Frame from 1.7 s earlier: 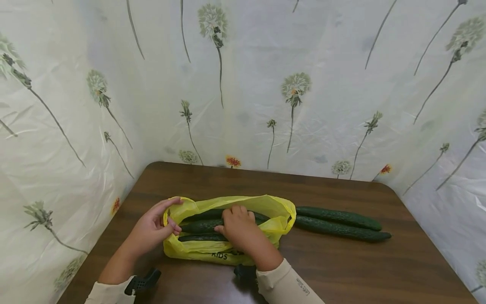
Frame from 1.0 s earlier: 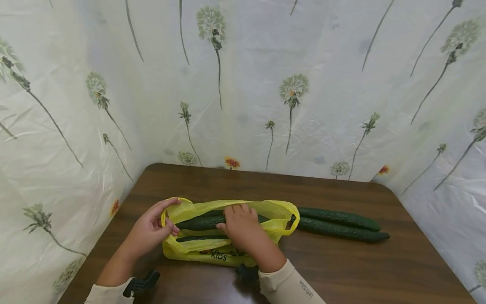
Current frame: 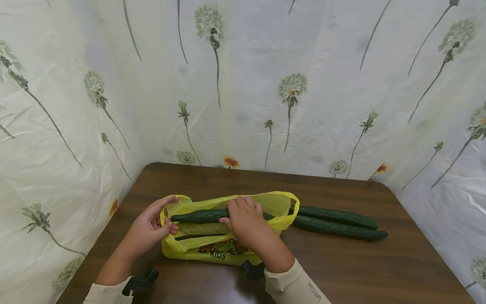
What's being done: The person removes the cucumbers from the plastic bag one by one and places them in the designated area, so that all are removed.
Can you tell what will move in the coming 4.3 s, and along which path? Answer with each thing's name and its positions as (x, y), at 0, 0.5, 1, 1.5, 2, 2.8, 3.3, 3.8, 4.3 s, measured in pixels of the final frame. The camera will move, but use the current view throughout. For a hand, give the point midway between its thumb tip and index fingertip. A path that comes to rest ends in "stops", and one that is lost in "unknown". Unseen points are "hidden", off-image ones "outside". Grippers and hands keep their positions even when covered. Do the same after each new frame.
green cucumber: (223, 215) (220, 215) (219, 220) (230, 220) (240, 225) (257, 240) (269, 248) (291, 252) (308, 254)
right hand: (235, 217) (231, 215) (231, 220) (243, 222) (254, 224) (266, 238) (277, 245) (297, 248) (310, 249)

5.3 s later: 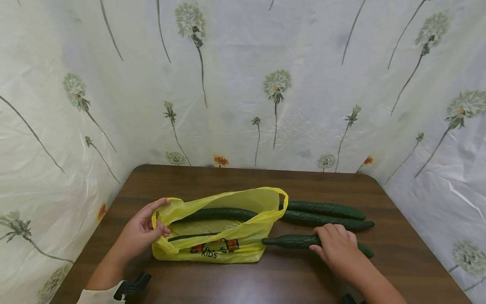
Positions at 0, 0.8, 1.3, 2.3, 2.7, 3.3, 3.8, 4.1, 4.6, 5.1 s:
green cucumber: (317, 242) (328, 231) stops
right hand: (318, 238) (325, 228) (328, 225) (329, 228) (328, 228) (320, 226) (295, 233) (281, 232) (267, 227) (248, 223)

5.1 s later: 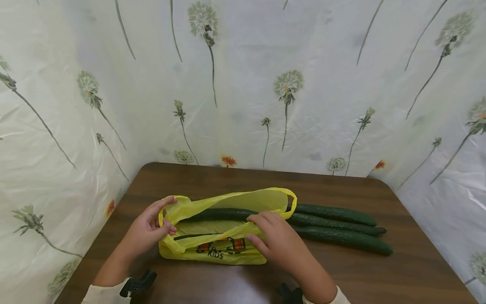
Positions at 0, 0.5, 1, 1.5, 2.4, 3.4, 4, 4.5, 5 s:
yellow plastic bag: (224, 229) (224, 229) (223, 229) (221, 229) (217, 229) (214, 226) (214, 226) (219, 235) (221, 234)
green cucumber: (208, 234) (208, 234) (208, 234) (208, 234) (208, 234) (216, 242) (216, 239) (215, 232) (218, 227)
right hand: (255, 226) (245, 219) (237, 218) (233, 216) (224, 233) (223, 239) (224, 237) (227, 231) (232, 225)

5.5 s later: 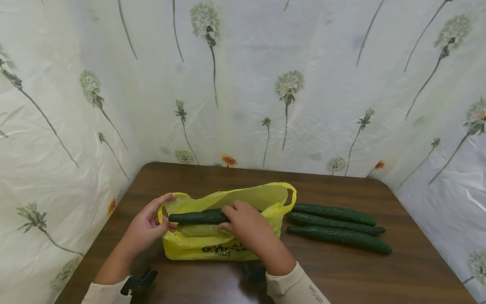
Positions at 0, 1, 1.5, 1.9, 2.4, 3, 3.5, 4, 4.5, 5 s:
green cucumber: (222, 217) (211, 220) (213, 228) (221, 236) (240, 248) (259, 256) (279, 261) (294, 262) (307, 258) (317, 255)
right hand: (232, 220) (221, 222) (223, 227) (232, 235) (248, 248) (264, 257) (280, 262) (292, 259) (303, 254) (312, 251)

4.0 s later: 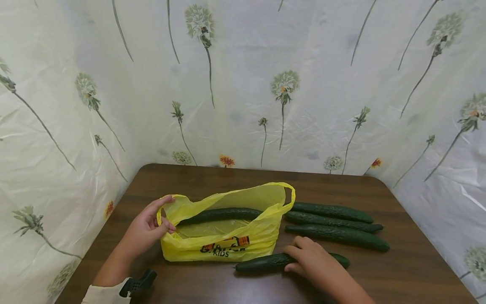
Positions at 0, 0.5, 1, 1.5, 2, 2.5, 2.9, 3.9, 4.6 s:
green cucumber: (292, 260) (304, 256) (314, 253) (321, 250) (326, 248) (334, 246) (342, 246) (347, 247) (347, 247)
right hand: (290, 257) (301, 253) (310, 249) (317, 246) (322, 244) (330, 244) (337, 244) stops

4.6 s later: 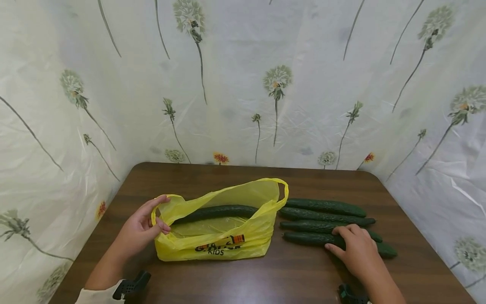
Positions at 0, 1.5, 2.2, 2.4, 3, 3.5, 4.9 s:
right hand: (334, 238) (283, 235) (256, 219) (246, 217) (233, 215) (228, 217) (219, 210)

